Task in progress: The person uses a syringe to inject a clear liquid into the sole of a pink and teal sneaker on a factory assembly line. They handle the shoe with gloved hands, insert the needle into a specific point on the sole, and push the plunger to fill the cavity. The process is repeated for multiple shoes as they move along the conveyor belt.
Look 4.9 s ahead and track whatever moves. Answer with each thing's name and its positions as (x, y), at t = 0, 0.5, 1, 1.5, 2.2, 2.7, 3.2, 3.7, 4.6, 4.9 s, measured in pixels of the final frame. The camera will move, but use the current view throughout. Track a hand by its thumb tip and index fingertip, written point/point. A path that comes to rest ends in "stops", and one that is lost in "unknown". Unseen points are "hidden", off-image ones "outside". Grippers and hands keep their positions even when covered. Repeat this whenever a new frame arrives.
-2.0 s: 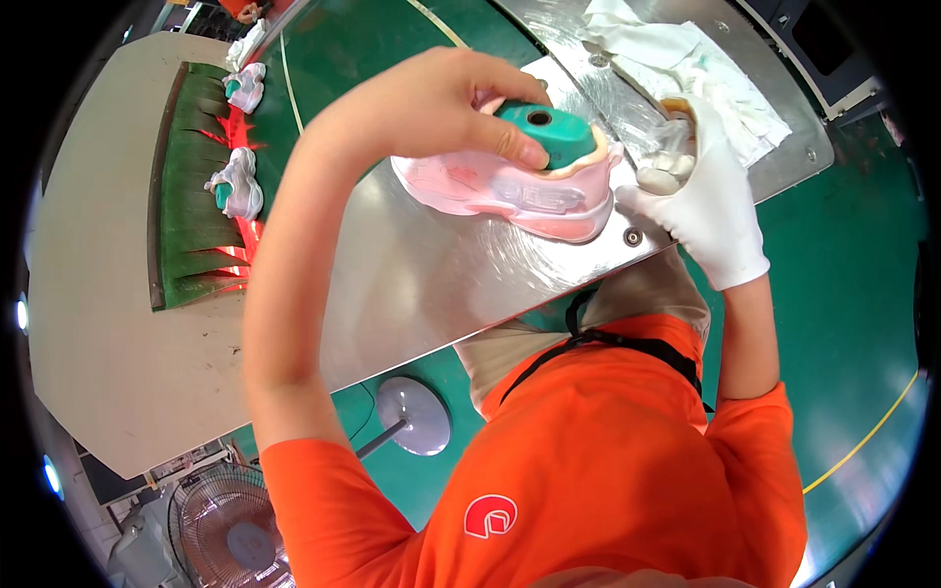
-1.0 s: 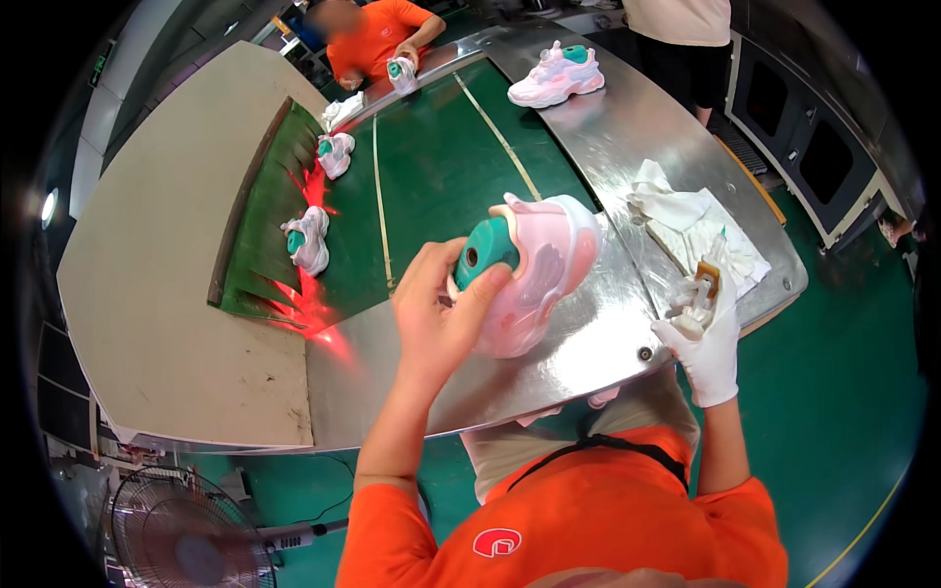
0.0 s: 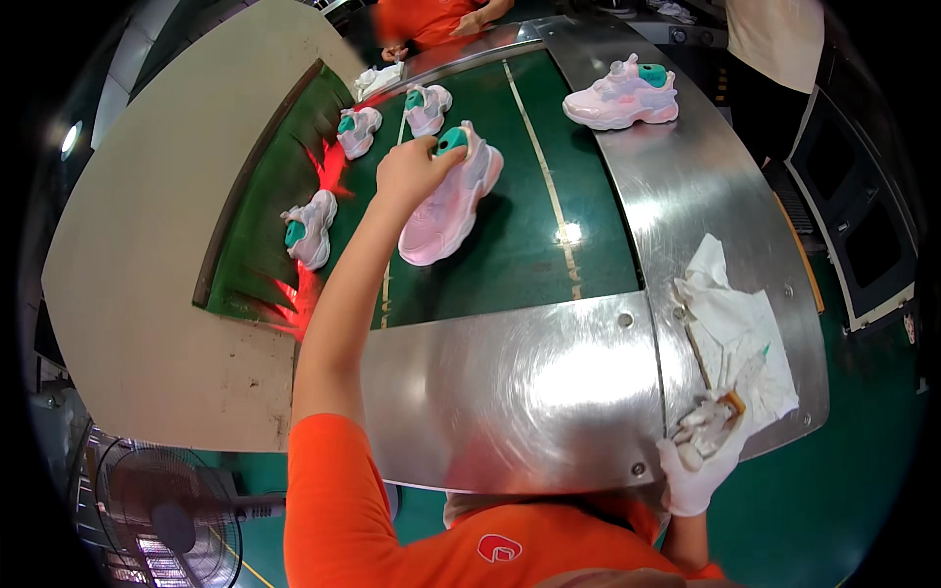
pink sneaker on a teal last: (622, 97) (636, 97) (606, 266) (468, 484) (471, 417) (460, 495) (474, 547) (499, 523) (457, 406) (454, 394)
clear syringe with a teal tip: (734, 397) (731, 443) (722, 385) (729, 377) (721, 373) (721, 377) (678, 502) (646, 512) (573, 386) (576, 380)
left hand: (460, 158)/(435, 159) (631, 107)/(602, 75) (615, 285)/(584, 224) (494, 411)/(523, 365) (552, 318)/(521, 302) (569, 390)/(567, 322) (509, 444)/(537, 383) (527, 442)/(558, 387) (436, 329)/(456, 291) (430, 319)/(452, 291)
right hand: (658, 445)/(725, 391) (736, 444)/(703, 444) (644, 439)/(709, 382) (661, 419)/(720, 367) (659, 419)/(717, 363) (671, 432)/(721, 370) outside/(693, 491) outside/(662, 514) (664, 428)/(595, 387) (645, 409)/(585, 386)

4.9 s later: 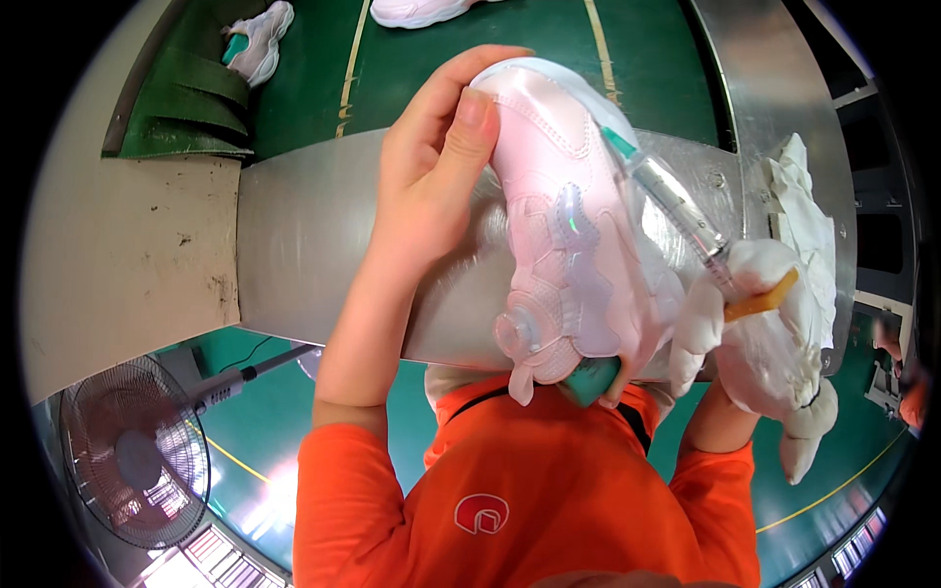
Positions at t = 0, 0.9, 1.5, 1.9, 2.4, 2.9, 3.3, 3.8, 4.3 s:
pink sneaker on a teal last: (573, 228) (566, 236) (568, 226) (569, 227) (556, 226) (541, 216) (529, 214) (509, 232) (486, 273)
clear syringe with a teal tip: (703, 243) (694, 288) (706, 323) (715, 332) (715, 336) (718, 335) (710, 339) (696, 343) (684, 334)
left hand: (484, 87)/(516, 59) (463, 83)/(495, 60) (474, 86)/(497, 61) (468, 82)/(499, 63) (463, 85)/(492, 68) (441, 87)/(467, 99) (442, 89)/(466, 113) (417, 131)/(429, 139) (380, 288)/(387, 272)
right hand: (799, 318)/(709, 254) (776, 328)/(704, 303) (783, 375)/(737, 336) (785, 380)/(735, 350) (787, 421)/(746, 337) (775, 450)/(743, 336) (755, 478)/(727, 353) (737, 481)/(706, 356) (717, 480)/(693, 353)

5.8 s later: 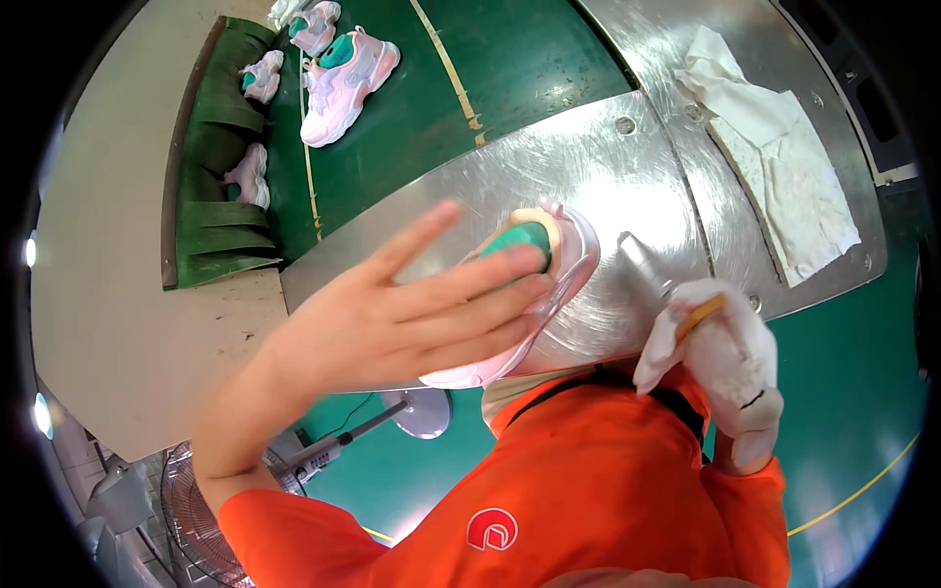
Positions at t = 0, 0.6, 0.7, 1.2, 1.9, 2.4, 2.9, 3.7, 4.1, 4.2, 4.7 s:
pink sneaker on a teal last: (515, 294) (524, 281) (523, 283) (520, 284) (523, 290) (499, 280) (519, 314) (526, 310) (535, 327) (541, 330) (536, 321)
clear syringe with a teal tip: (660, 285) (692, 297) (660, 314) (642, 306) (646, 211) (758, 246) (760, 251) (745, 224) (723, 235) (721, 238) (765, 220)
left hand: (459, 303)/(522, 298) (510, 341)/(488, 252) (511, 344)/(487, 256) (512, 347)/(484, 258) (514, 344)/(486, 260) (506, 360)/(427, 322) (526, 377)/(474, 394) (523, 381)/(429, 325) (538, 398)/(461, 373) (536, 394)/(468, 380) (526, 385)/(447, 326)
right hand: (712, 466)/(667, 289) (771, 479)/(759, 369) (733, 494)/(745, 434) (716, 479)/(684, 373) (602, 358)/(642, 209) (684, 431)/(757, 236) (691, 490)/(748, 199) (674, 373)/(716, 233) (676, 333)/(642, 280) (672, 345)/(639, 286) (704, 345)/(693, 271)

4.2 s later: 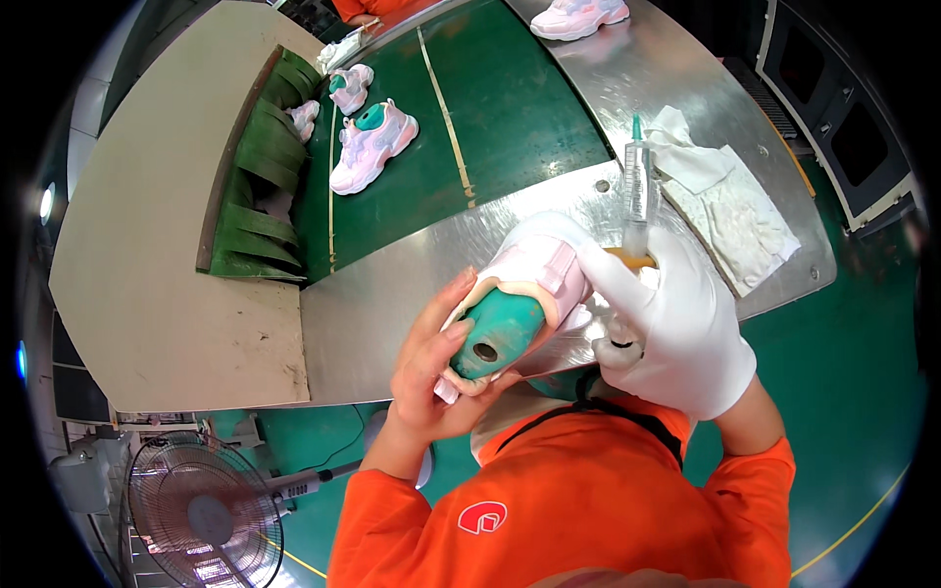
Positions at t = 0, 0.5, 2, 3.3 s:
pink sneaker on a teal last: (522, 301) (519, 303) (526, 297) (533, 283)
clear syringe with a teal tip: (637, 228) (666, 213) (650, 324) (735, 257)
left hand: (517, 370)/(471, 317) (510, 364)/(456, 296) (526, 370)/(470, 315) (523, 331)/(480, 258)
right hand: (620, 318)/(581, 252) (645, 318)/(616, 244) (718, 468)/(648, 342) (695, 377)/(731, 258)

